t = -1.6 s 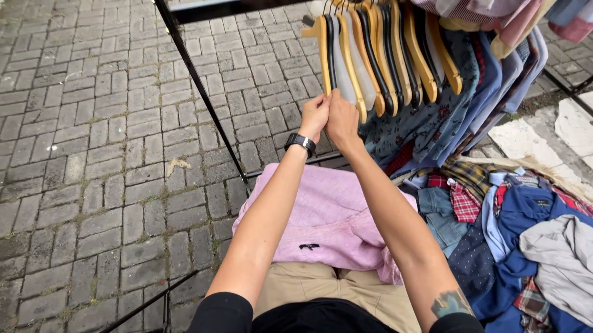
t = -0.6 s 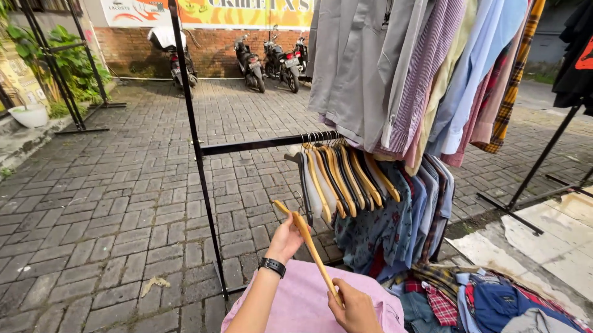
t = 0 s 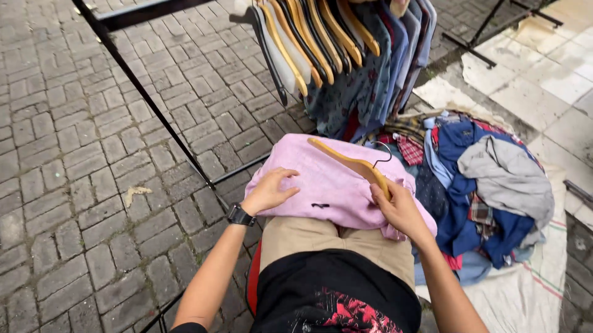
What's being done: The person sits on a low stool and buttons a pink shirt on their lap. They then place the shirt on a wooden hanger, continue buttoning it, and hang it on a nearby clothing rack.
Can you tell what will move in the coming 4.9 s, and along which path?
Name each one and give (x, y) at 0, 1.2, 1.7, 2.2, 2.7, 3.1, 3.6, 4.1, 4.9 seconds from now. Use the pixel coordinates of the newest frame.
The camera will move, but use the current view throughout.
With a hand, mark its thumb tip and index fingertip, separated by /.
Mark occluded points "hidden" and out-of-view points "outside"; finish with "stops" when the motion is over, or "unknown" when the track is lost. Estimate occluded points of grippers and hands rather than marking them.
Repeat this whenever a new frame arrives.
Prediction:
pink button-up shirt: (332, 185) (340, 174) (353, 195) (322, 187) (343, 212) (353, 248) (340, 242) (348, 284) (324, 207)
wooden hanger: (361, 168) (367, 224) (373, 200) (367, 193) (338, 166) (335, 150) (351, 163) (404, 171) (331, 175)
left hand: (298, 191)/(300, 174) (325, 147)/(321, 142) (363, 200)/(369, 189) (357, 195)/(348, 168) (316, 173)/(323, 155) (323, 166)/(330, 139) (348, 191)/(352, 159) (326, 192)/(310, 180) (311, 179)/(303, 167)
right hand: (372, 184)/(375, 198) (384, 247)/(385, 259) (368, 198)/(368, 203) (356, 189)/(360, 193) (399, 179)/(398, 165) (385, 212)/(373, 159) (372, 184)/(371, 179) (425, 225)/(430, 220) (338, 205)/(345, 207)

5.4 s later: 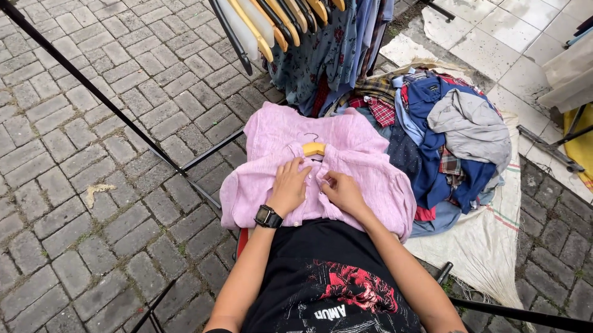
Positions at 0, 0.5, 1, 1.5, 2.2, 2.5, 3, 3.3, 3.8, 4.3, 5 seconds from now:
pink button-up shirt: (317, 180) (314, 178) (313, 173) stops
left hand: (305, 185)/(311, 170) (308, 187)/(309, 180) (308, 187)/(308, 184) (309, 188)/(306, 185) (311, 192)/(308, 188) (308, 193)/(307, 189) (310, 187)/(307, 187) (311, 186)/(309, 187) (312, 184)/(309, 185) (313, 189)/(309, 183) (313, 197)/(310, 192)
right hand: (322, 187)/(323, 184) (321, 181)/(320, 181) (311, 183)/(310, 182) (310, 188)/(308, 183) (313, 185)/(312, 184) (311, 184)/(310, 185) (312, 185)/(312, 184) (313, 185)/(314, 181) (315, 184)/(313, 177) (315, 186)/(312, 180) (314, 194)/(312, 192)

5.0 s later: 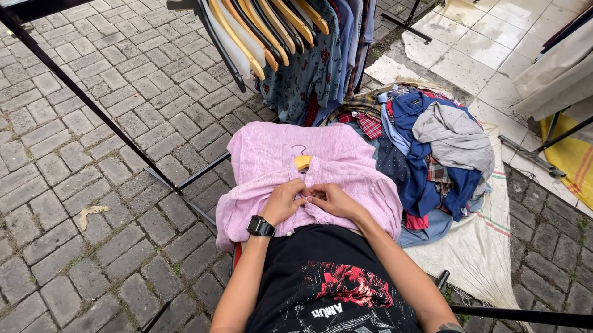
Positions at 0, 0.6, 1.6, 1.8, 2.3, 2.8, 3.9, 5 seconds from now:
left hand: (306, 203)/(304, 198) (304, 200)/(305, 197) (310, 186)/(313, 179) (300, 184)/(306, 179) (297, 189)/(295, 188) (294, 213)/(290, 210) (301, 200)/(302, 195) (302, 198)/(302, 197)
right hand: (308, 200)/(305, 198) (306, 201)/(304, 195) (315, 184)/(310, 180) (309, 184)/(302, 180) (307, 205)/(319, 197) (317, 209)/(312, 205) (308, 201)/(307, 198) (304, 197)/(308, 193)

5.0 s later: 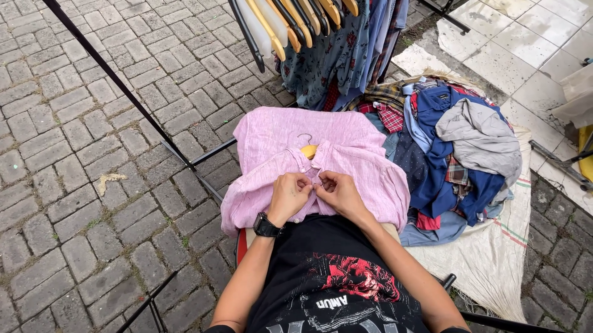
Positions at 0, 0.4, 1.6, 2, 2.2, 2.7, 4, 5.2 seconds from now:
left hand: (312, 188)/(313, 188) (311, 188)/(313, 187) (313, 190)/(314, 183) (310, 186)/(305, 164) (310, 184)/(304, 164) (302, 214)/(293, 208) (306, 191)/(307, 189) (321, 182)/(321, 181)
right hand: (314, 188)/(318, 184) (313, 189)/(316, 183) (314, 193)/(315, 187) (317, 187)/(316, 183) (318, 182)/(316, 181) (316, 188)/(323, 188) (317, 194)/(324, 198) (326, 184)/(327, 185)

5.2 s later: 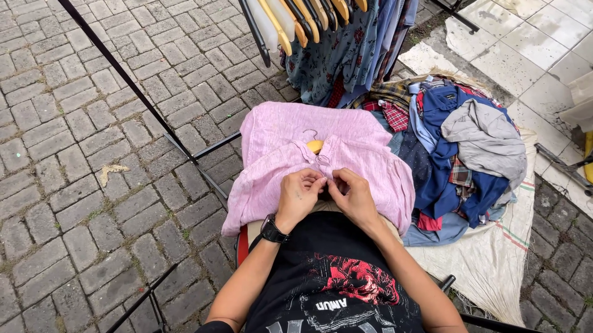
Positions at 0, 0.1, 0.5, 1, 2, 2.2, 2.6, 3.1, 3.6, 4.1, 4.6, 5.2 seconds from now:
left hand: (324, 179)/(324, 178) (324, 179)/(324, 179) (325, 182)/(326, 180) (319, 177)/(320, 176) (309, 183)/(309, 180) (310, 177)/(310, 174) (294, 183)/(297, 190) (298, 189)/(297, 187) (310, 170)/(302, 172) (296, 187)/(293, 181) (298, 185)/(294, 183) (317, 177)/(316, 176)
right hand: (329, 181)/(330, 182) (329, 182)/(331, 182) (333, 185)/(326, 182) (322, 187)/(322, 183) (326, 172)/(327, 169) (319, 196)/(333, 184) (341, 192)/(342, 191) (343, 196)/(344, 196) (342, 173)/(341, 175) (334, 181)/(333, 172) (336, 180)/(336, 181) (320, 170)/(320, 167)

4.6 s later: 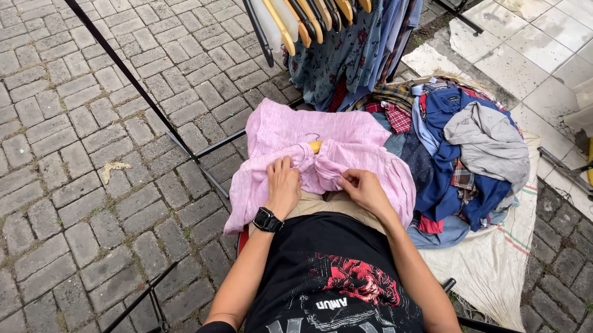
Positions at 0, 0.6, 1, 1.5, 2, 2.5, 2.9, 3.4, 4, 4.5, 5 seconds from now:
pink button-up shirt: (322, 164) (323, 157) (322, 156) (322, 156) (321, 159) (321, 164) (315, 169) (340, 142) (371, 30) (368, 18) outside
wooden hanger: (315, 146) (315, 146) (315, 146) (315, 146) (315, 146) (315, 146) (316, 147) (382, 66) outside outside outside
left hand: (300, 185)/(297, 183) (320, 178)/(318, 177) (317, 171)/(318, 168) (316, 169)/(317, 167) (316, 175)/(317, 173) (311, 183)/(310, 182) (282, 175)/(282, 158) (315, 176)/(306, 143) (323, 142)/(297, 115) (336, 86)/(300, 67) (267, 32)/(258, 16)
right hand: (338, 181)/(338, 182) (323, 170)/(323, 168) (324, 172)/(323, 170) (329, 171)/(322, 170) (321, 178)/(320, 176) (339, 169)/(337, 184) (334, 163)/(332, 143) (387, 93)/(395, 81) outside outside outside

